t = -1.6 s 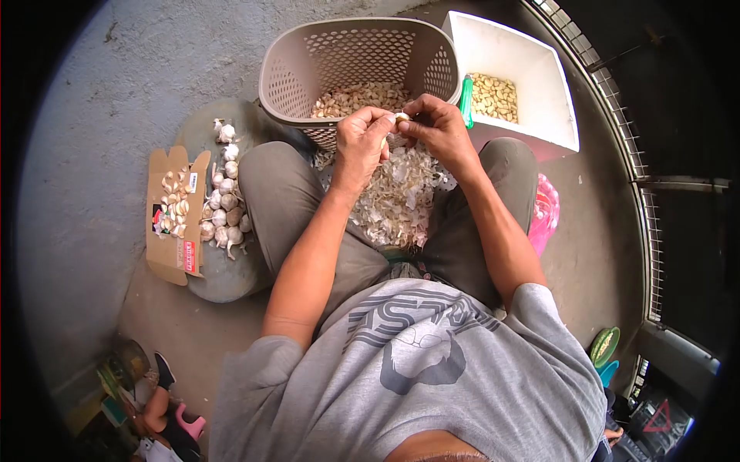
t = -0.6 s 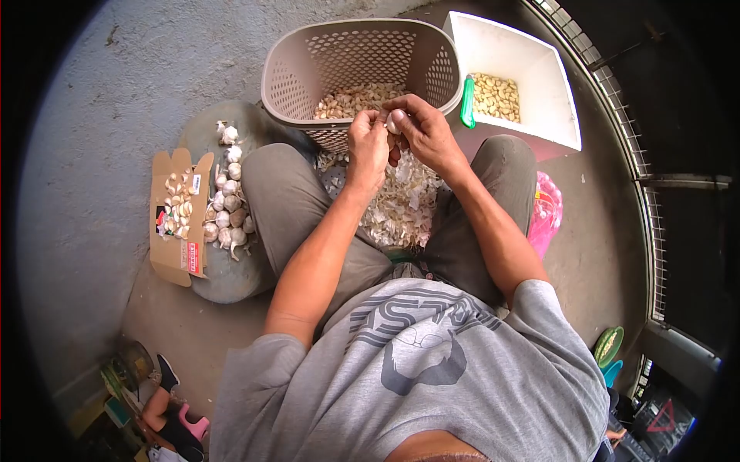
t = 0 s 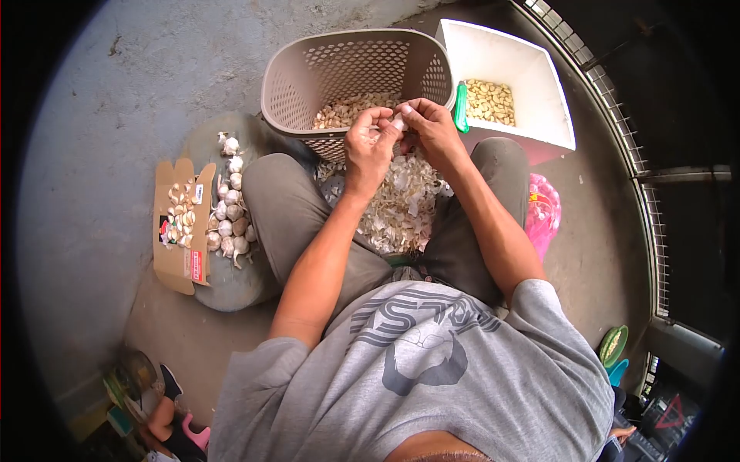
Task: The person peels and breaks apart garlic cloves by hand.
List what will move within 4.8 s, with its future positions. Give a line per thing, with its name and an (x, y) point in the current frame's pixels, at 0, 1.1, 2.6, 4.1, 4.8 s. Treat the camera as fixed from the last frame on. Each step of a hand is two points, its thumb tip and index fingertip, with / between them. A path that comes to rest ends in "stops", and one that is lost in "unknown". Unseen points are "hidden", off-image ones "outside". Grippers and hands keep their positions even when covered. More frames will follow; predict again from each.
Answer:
garlic clove: (399, 122) (389, 118) (389, 123) (391, 94) hidden
garlic clove: hidden hidden hidden (361, 141) (381, 133)
left hand: (400, 123)/(394, 116) (379, 117)/(380, 117) (379, 123)/(381, 121) (341, 105)/(368, 113) (373, 117)/(383, 130)
right hand: (405, 103)/(398, 111) (391, 126)/(382, 106) (390, 126)/(383, 115) (409, 104)/(414, 81) (379, 136)/(388, 132)

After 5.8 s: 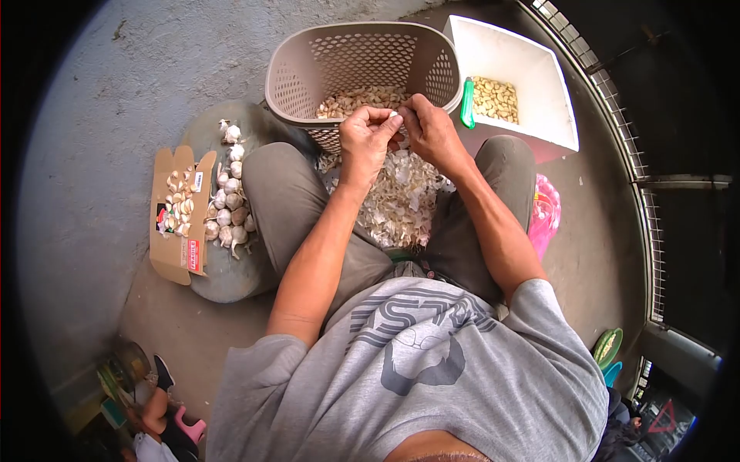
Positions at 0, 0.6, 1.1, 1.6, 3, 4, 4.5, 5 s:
garlic clove: (393, 117) (374, 111) (389, 122) (393, 116) (387, 117) (388, 81) hidden hidden
left hand: (399, 115)/(395, 115) (363, 104)/(363, 102) (383, 110)/(389, 115) (387, 110)/(393, 123) (385, 113)/(388, 119) (412, 127)/(414, 126) (385, 146)/(397, 145) (388, 179)/(368, 126)
right hand: (402, 111)/(409, 113) (391, 154)/(394, 150) (390, 122)/(388, 113) (397, 108)/(402, 124) (392, 116)/(399, 115) (419, 83)/(422, 64) (424, 148)/(420, 115) (391, 197)/(357, 160)

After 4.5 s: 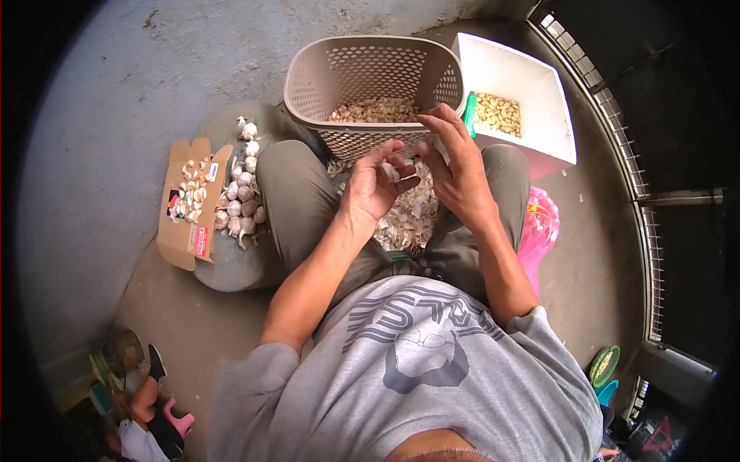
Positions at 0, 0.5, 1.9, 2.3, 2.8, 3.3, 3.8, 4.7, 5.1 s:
garlic clove: (392, 173) hidden (411, 182) (412, 187) (396, 172) (410, 184) (411, 186) (437, 168) (392, 87)
left hand: (390, 146)/(401, 145) (391, 174)/(376, 128) (396, 181)/(402, 172) (403, 188)/(408, 181) (386, 173)/(394, 172) (401, 177)/(409, 188) (409, 195)/(411, 185) (395, 193)/(389, 183) (393, 170)/(406, 169)
right hand: (423, 147)/(421, 117) (392, 183)/(364, 153) (415, 187)/(411, 179) (420, 184)/(417, 183) (413, 207)/(414, 195) (417, 185)/(416, 179) (420, 181)/(418, 180) (435, 167)/(434, 166) (416, 138)/(421, 110)

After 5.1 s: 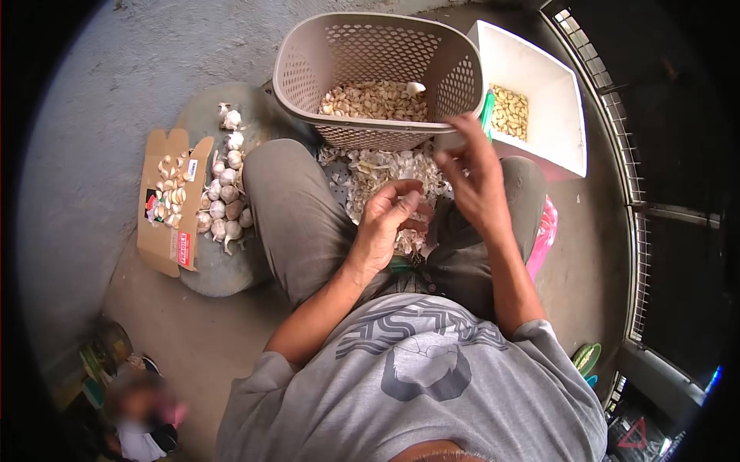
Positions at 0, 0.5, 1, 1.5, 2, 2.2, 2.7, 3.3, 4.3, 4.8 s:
garlic bulb with stem: hidden hidden hidden hidden hidden hidden (501, 331) (416, 199) (393, 165) (403, 177)
left hand: (408, 191)/(421, 187) (514, 242)/(501, 149) (535, 304)/(558, 213) (422, 199)/(419, 176) (417, 212)/(417, 195) (414, 213)/(414, 198) (457, 240)/(459, 222) (424, 195)/(424, 185) (397, 134)/(404, 148) (406, 154)/(413, 169)
right hand: (439, 156)/(449, 123) (508, 154)/(447, 127) (527, 148)/(479, 136) (496, 309)/(493, 305) (502, 236)/(511, 229) (505, 239)/(515, 233) (513, 324)/(500, 328) (427, 207)/(423, 177) (433, 201)/(437, 176) (401, 191)/(405, 202)

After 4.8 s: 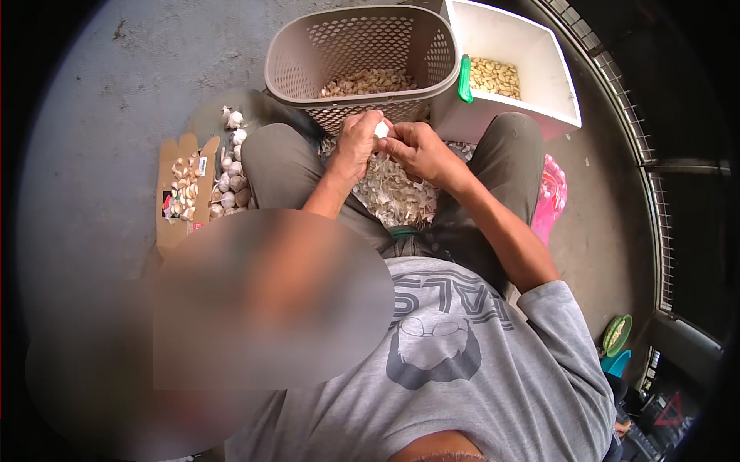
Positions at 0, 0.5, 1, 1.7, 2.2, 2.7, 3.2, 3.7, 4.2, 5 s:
garlic bulb with stem: (380, 132) (373, 125) (357, 117) (358, 118) (359, 115) (366, 125) (355, 119) (376, 114) (375, 111) (369, 117)
left hand: (379, 111)/(390, 125) (373, 100)/(384, 113) (351, 98)/(364, 106) (352, 94)/(366, 106) (340, 82)/(365, 100) (365, 97)/(375, 109) (349, 97)/(362, 109) (371, 97)/(384, 98) (360, 99)/(370, 92) (355, 90)/(369, 96)
right hand: (379, 143)/(387, 156) (404, 134)/(403, 135) (366, 155)/(378, 159) (358, 128)/(364, 126) (394, 152)/(392, 140) (370, 121)/(372, 126) (394, 169)/(393, 158) (383, 117)/(393, 110) (394, 102)/(396, 106) (407, 134)/(397, 123)

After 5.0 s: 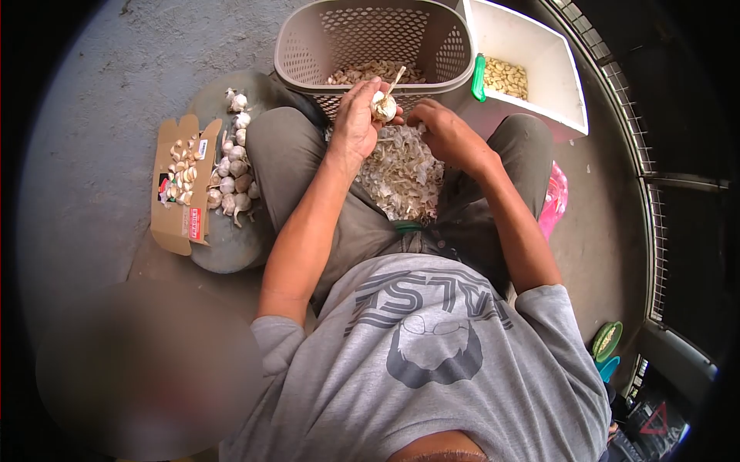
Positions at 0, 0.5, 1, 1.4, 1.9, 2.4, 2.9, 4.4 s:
garlic bulb with stem: (384, 107) (403, 106) (402, 105) (389, 107) (387, 115) (387, 102) (385, 108) (396, 103)
left hand: (372, 78)/(385, 86) (401, 88)/(407, 96) (399, 85)/(409, 88) (382, 83)/(390, 84) (383, 90)/(390, 93) (389, 96)/(397, 90) (374, 86)/(381, 92) (379, 87)/(385, 87)
right hand: (421, 128)/(412, 115) (407, 82)/(418, 92) (407, 82)/(420, 89) (398, 87)/(411, 92) (392, 95)/(405, 99) (387, 94)/(394, 100) (392, 89)/(389, 86) (383, 117)/(390, 93)

